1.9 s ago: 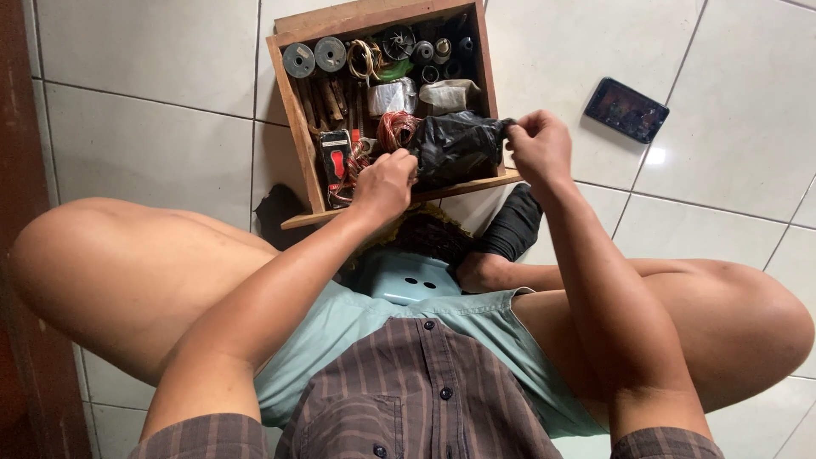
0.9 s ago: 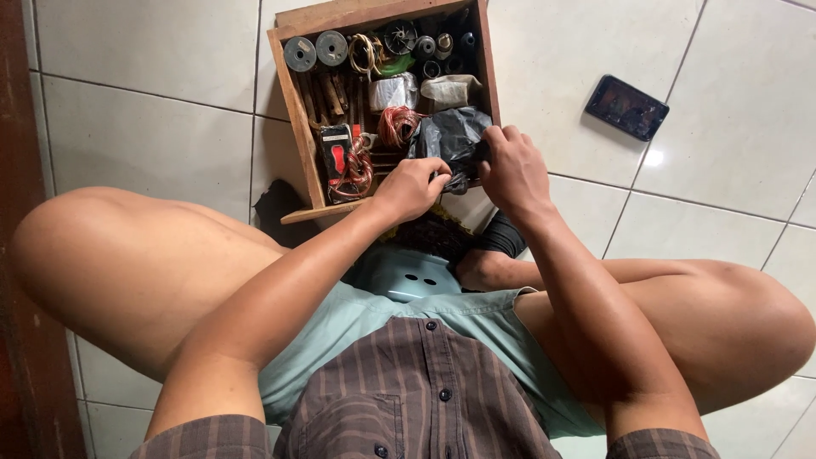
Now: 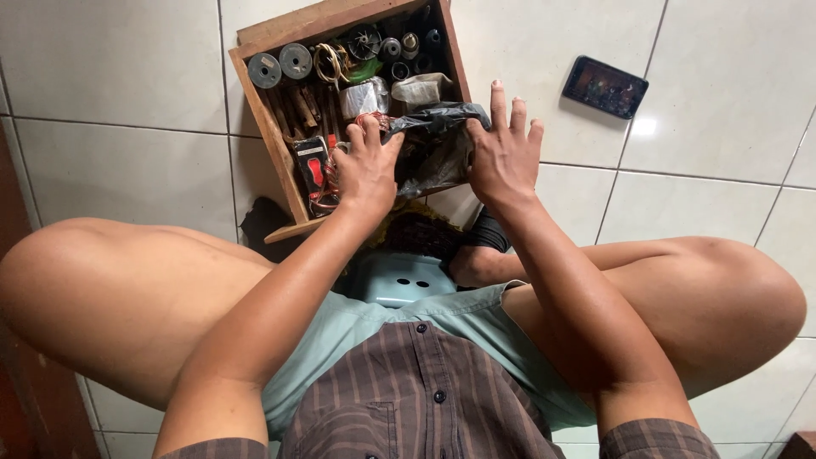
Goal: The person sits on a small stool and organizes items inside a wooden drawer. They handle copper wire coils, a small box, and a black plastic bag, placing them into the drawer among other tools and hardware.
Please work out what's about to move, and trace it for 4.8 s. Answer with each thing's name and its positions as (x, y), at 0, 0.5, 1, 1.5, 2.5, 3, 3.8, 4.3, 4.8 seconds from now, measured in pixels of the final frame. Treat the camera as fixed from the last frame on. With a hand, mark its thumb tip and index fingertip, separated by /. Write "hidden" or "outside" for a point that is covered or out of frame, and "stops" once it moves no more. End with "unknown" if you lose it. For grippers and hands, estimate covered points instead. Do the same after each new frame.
black plastic bag: (433, 147) (432, 143) (387, 154) (400, 164) (400, 164) (423, 147) (439, 142) (448, 135) (452, 135)
loose twisted copper wire coil: (329, 189) (329, 189) (329, 189) (323, 173) (380, 138) (439, 146) hidden hidden hidden
left hand: (374, 178)/(398, 133) (395, 187)/(394, 141) (345, 154)/(333, 141) (343, 180)/(326, 176) (384, 154)/(368, 127) (392, 161)/(393, 145) (381, 166)/(389, 146) (384, 178)/(383, 144) (415, 202)/(423, 193)
right hand: (484, 154)/(471, 128) (467, 170)/(470, 135) (417, 151)/(409, 138) (359, 201)/(355, 195) (410, 125)/(416, 100) (453, 140)/(467, 125) (449, 186)/(461, 152) (440, 171)/(431, 127) (453, 179)/(452, 161)

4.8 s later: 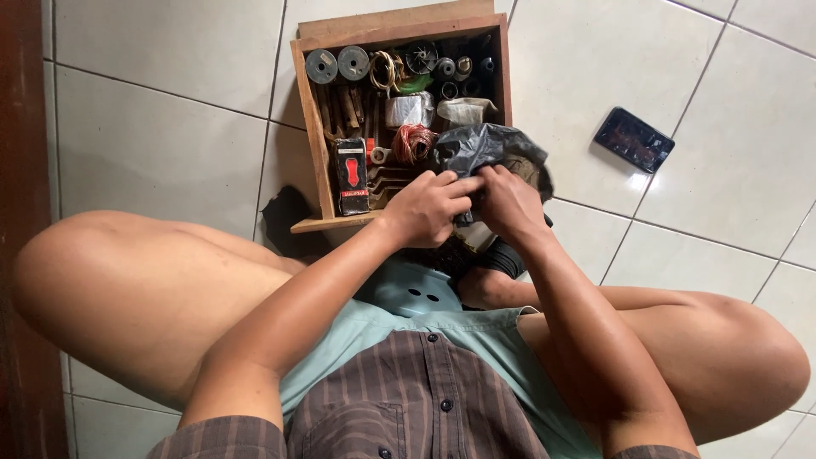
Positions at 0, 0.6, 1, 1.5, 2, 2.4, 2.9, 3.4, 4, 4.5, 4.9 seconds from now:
thick reddish copper wire coil: (413, 144) (413, 144) (413, 144) (413, 144) (413, 142) (407, 145) (397, 120) (422, 124) (487, 167) (516, 165) (494, 174)
left hand: (446, 217)/(456, 209) (455, 186)/(446, 153) (450, 197)/(454, 164) (454, 165)/(451, 162) (416, 164)/(397, 125) (413, 166)/(397, 129) (402, 143)/(386, 105) (402, 104)/(408, 84) (470, 169)/(486, 135) (488, 188)/(504, 159) (432, 188)/(442, 186)
right hand: (483, 201)/(484, 183) (491, 201)/(482, 165) (492, 195)/(482, 177) (478, 165)/(469, 166) (436, 139)/(428, 112) (419, 169)/(415, 129) (402, 144)/(397, 97) (445, 138)/(412, 127) (508, 186)/(479, 157) (492, 180)/(524, 150) (474, 194)/(502, 158)

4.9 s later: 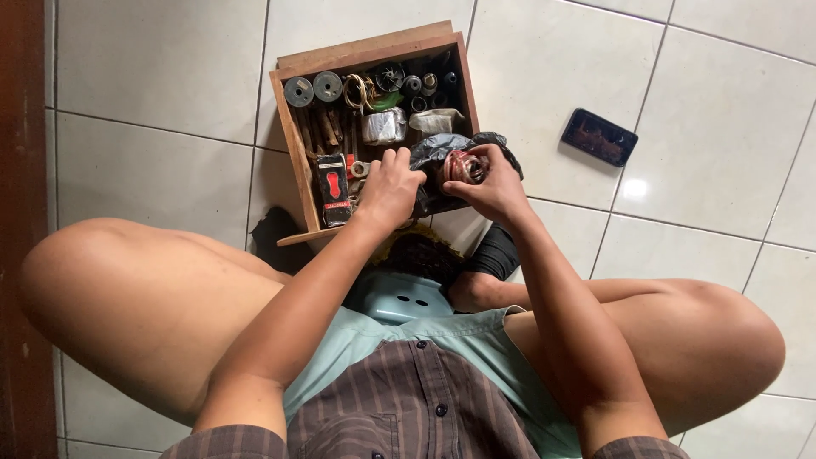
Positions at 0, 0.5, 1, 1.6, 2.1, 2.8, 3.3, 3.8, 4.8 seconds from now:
pale gold wire coil: (356, 91) (356, 91) (356, 91) (356, 91) (356, 91) (352, 90) (352, 94) (371, 115) (464, 166)
left hand: (408, 189)/(417, 187) (403, 194)/(409, 182) (407, 198)/(411, 174) (422, 195)/(424, 154) (365, 143)/(354, 125) (353, 110)/(352, 89) (353, 110)/(357, 95) (362, 112)/(350, 104) (450, 171)/(454, 165)
right hand: (444, 187)/(469, 153) (435, 189)/(446, 158) (444, 197)/(459, 167) (440, 163)/(448, 147) (396, 133)/(397, 118) (370, 114)/(366, 88) (359, 107)/(360, 97) (382, 121)/(380, 111) (477, 172)/(472, 159)

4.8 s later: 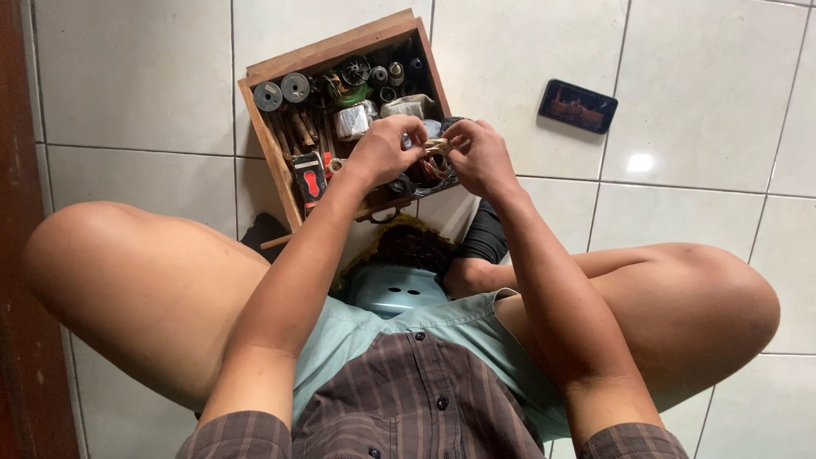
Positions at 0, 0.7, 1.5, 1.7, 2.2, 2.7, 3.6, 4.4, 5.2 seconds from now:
black and orange wire coil: (329, 87) (329, 87) (329, 87) (329, 87) (329, 87) (326, 91) (321, 91) (373, 100) (441, 132)
left hand: (422, 152)/(425, 145) (406, 160)/(413, 154) (351, 122)/(348, 114) (334, 126)/(330, 117) (337, 118)/(326, 94) (334, 119)/(335, 105) (330, 117)/(329, 104) (369, 97)/(374, 70) (425, 139)/(406, 111)
right hand: (451, 150)/(443, 138) (441, 169)/(431, 144) (387, 116)/(381, 108) (363, 113)/(359, 103) (344, 113)/(342, 92) (325, 104)/(337, 98) (335, 100)/(338, 99) (400, 105)/(397, 106) (455, 139)/(453, 129)

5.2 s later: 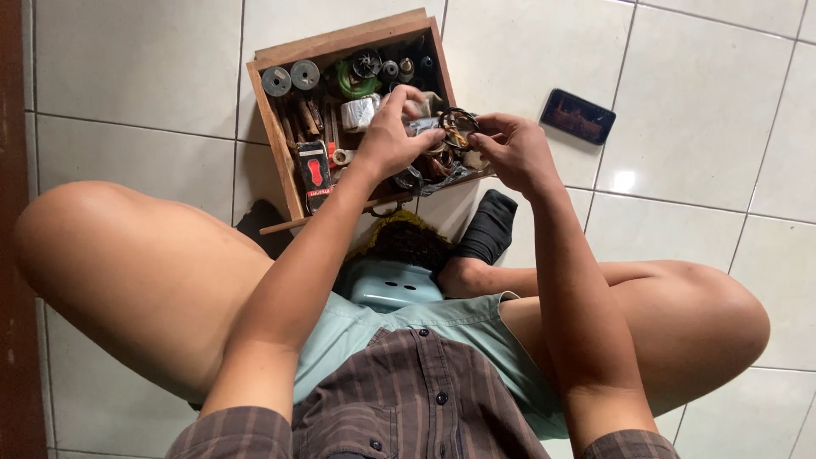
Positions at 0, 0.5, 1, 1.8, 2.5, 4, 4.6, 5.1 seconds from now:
black plastic bag: (436, 158) (436, 158) (424, 145) (431, 146) (434, 137) (429, 155) (423, 153) (430, 151)
black and orange wire coil: (458, 129) (433, 152) hidden hidden hidden hidden hidden hidden
left hand: (441, 135)/(423, 105) (391, 152)/(385, 150) (427, 165)/(427, 154) (390, 146)/(398, 135) (405, 151)/(393, 147) (414, 148)/(411, 139) (429, 140)/(431, 144) (421, 136)/(422, 131)
right hand: (470, 137)/(468, 127) (447, 167)/(445, 149) (428, 160)/(430, 140) (428, 150)/(435, 144) (469, 116)/(480, 126) (435, 154)/(428, 129) (426, 152)/(438, 119) (426, 154)/(424, 142)

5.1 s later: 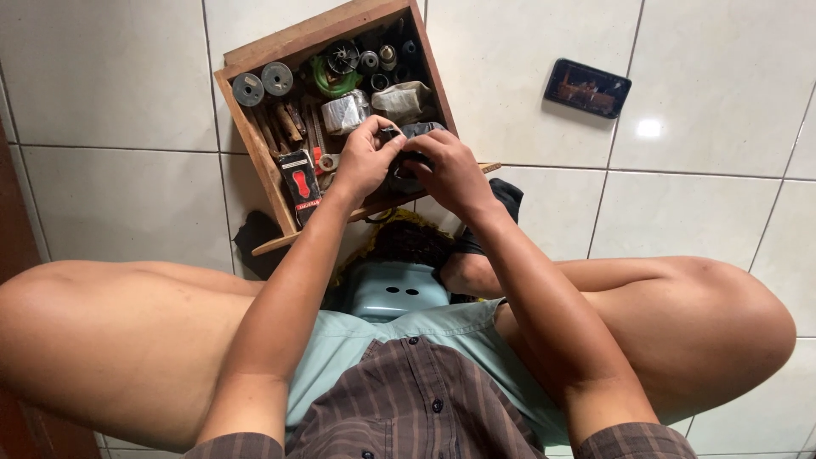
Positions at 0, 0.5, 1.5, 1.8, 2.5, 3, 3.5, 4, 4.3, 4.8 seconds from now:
black plastic bag: (413, 156) (415, 152) (413, 156) (412, 157) (408, 158) (404, 151) (406, 145) (402, 138) (404, 148) (416, 147)
left hand: (401, 141)/(403, 135) (399, 163)/(408, 129) (397, 179)/(389, 169) (401, 181)/(386, 179) (404, 168)/(400, 181) (408, 174)/(388, 177) (378, 169)/(359, 173) (386, 146)/(374, 139) (390, 135)/(368, 123) (414, 152)/(417, 138)
right hand: (408, 162)/(404, 150) (416, 164)/(415, 157) (414, 168)/(400, 166) (411, 173)/(406, 160) (415, 151)/(425, 140) (404, 142)/(440, 150) (428, 130)/(456, 138) (422, 134)/(434, 116) (418, 150)/(417, 124) (433, 152)/(424, 139)

